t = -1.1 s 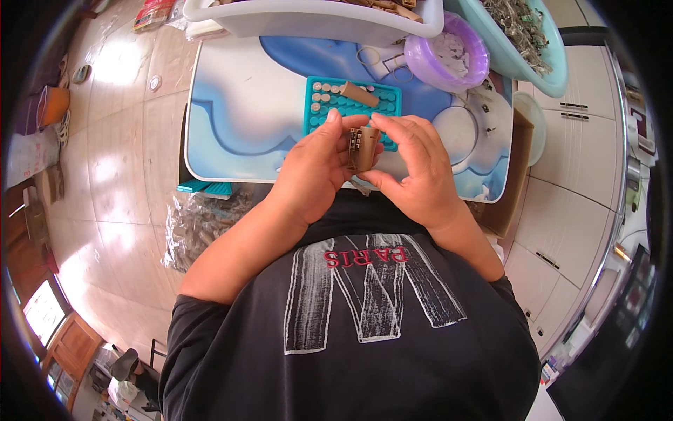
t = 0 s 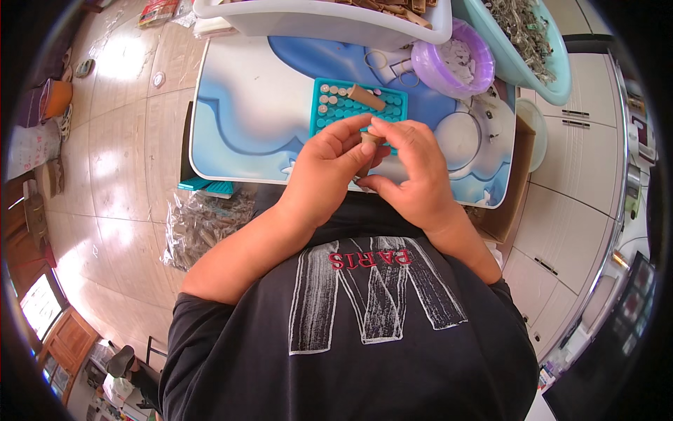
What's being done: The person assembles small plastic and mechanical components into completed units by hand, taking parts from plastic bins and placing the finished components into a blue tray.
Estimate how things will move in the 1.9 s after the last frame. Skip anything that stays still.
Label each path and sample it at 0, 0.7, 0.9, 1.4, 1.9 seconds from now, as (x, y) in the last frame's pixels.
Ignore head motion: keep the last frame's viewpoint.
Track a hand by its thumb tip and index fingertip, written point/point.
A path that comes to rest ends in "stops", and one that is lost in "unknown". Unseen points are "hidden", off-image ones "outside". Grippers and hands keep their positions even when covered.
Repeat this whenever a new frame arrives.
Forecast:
brown plastic casing with metal mechanism: (368, 151) (378, 141) (356, 135) (368, 148) (317, 123)
left hand: (370, 142)/(368, 118) (375, 152)/(358, 82) (359, 126)/(357, 92) (363, 133)/(377, 119) (299, 100)/(319, 86)
right hand: (369, 176)/(377, 124) (396, 150)/(380, 137) (368, 163)/(371, 156) (359, 172)/(377, 171) (371, 120)/(389, 111)

